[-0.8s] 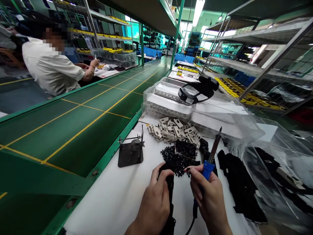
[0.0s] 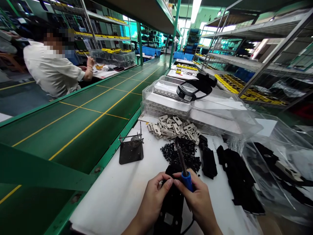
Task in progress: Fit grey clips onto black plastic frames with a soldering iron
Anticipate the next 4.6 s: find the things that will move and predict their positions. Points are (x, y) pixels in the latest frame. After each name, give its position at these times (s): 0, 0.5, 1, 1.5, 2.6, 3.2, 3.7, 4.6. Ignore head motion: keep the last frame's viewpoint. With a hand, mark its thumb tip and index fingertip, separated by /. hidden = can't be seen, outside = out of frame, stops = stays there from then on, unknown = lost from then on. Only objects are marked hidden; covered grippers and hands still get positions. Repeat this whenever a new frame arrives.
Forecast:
blue-handled soldering iron: (186, 178) (180, 182) (183, 180) (188, 175) (198, 174) (196, 178) (193, 180) (195, 184)
black plastic frame: (172, 204) (167, 207) (163, 202) (170, 204) (179, 212) (180, 217) (177, 218) (135, 212)
left hand: (175, 179)/(174, 186) (171, 181)/(171, 190) (168, 184)/(171, 190) (169, 190)/(160, 164) (177, 183)/(178, 181) (179, 184)/(175, 188) (179, 185)/(179, 203) (155, 207)/(141, 224)
right hand: (176, 179)/(175, 178) (170, 186)/(167, 181) (173, 183)/(174, 190) (177, 176)/(176, 180) (183, 178)/(188, 186) (183, 184)/(188, 189) (181, 185)/(186, 194) (195, 196)/(203, 195)

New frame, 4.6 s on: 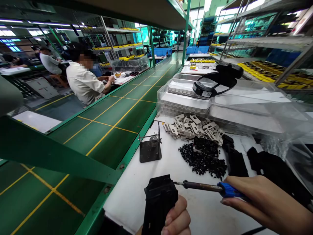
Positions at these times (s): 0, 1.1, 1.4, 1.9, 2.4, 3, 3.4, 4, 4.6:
blue-handled soldering iron: (221, 189) (226, 194) (223, 194) (224, 195) (224, 195) (224, 195) (235, 164) (189, 130) (216, 180)
black plastic frame: (158, 209) (163, 211) (164, 212) (164, 213) (164, 214) (164, 213) (163, 195) (170, 193) (193, 190)
left hand: (179, 208)/(165, 222) (185, 210)/(170, 224) (185, 220)/(171, 229) (184, 219)/(170, 231) (186, 220)/(169, 232) (185, 216)/(170, 232) (163, 171)/(167, 191) (168, 201)/(170, 187) (192, 172)/(192, 171)
right hand: (222, 202)/(233, 202) (227, 205)/(236, 210) (225, 205)/(235, 209) (225, 207)/(238, 212) (224, 206)/(235, 209) (225, 207)/(236, 210) (220, 165)/(237, 177) (185, 133)/(189, 135) (203, 176)/(203, 175)

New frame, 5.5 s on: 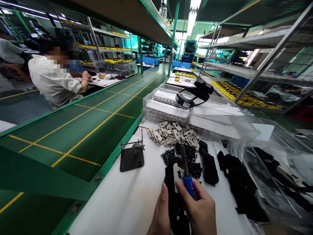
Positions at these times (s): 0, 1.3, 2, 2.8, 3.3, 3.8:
blue-handled soldering iron: (187, 180) (195, 184) (203, 201) (210, 210) (221, 204) (231, 199)
black plastic frame: (176, 204) (183, 209) (186, 211) (184, 215) (152, 215) (147, 224)
grey clip: (178, 177) (183, 180) hidden hidden hidden hidden
left hand: (167, 185)/(174, 177) (180, 182)/(185, 180) (188, 192)/(192, 188) (179, 184)/(188, 186) (170, 185)/(165, 194) (172, 200)/(156, 204)
right hand: (178, 182)/(181, 188) (185, 183)/(189, 196) (191, 201)/(184, 197) (191, 205)/(191, 202) unknown

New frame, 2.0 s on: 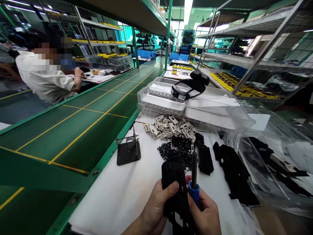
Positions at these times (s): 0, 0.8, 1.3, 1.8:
blue-handled soldering iron: (194, 189) (200, 197) (211, 191) (221, 186)
black plastic frame: (177, 199) (175, 203) (145, 204) (138, 212)
left hand: (179, 181)/(184, 178) (170, 174)/(180, 175) (162, 176)/(159, 184) (163, 190)/(147, 194)
right hand: (182, 190)/(177, 186) (181, 193)/(183, 191) unknown

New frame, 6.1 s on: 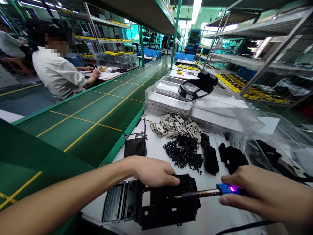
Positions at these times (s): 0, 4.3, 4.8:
blue-handled soldering iron: (221, 190) (181, 154) (196, 155)
black plastic frame: (210, 156) hidden (161, 187)
right hand: (222, 199)/(231, 201) (179, 157)/(178, 157) (187, 153)/(185, 157)

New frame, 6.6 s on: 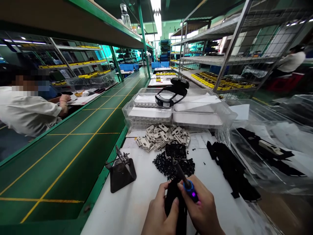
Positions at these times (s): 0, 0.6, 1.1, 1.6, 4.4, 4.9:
blue-handled soldering iron: (189, 187) (192, 197) (196, 188) (201, 186) (193, 197) (193, 198)
black plastic frame: (177, 209) (181, 216) (179, 220) (177, 224) hidden outside
left hand: (180, 195)/(177, 186) (181, 192)/(183, 195) (179, 193)/(176, 203) (176, 196)/(180, 202) unknown
right hand: (182, 188)/(181, 191) (188, 194)/(184, 194) (184, 189)/(188, 189) (183, 189)/(191, 194) (193, 207)/(202, 207) (193, 208)/(203, 207)

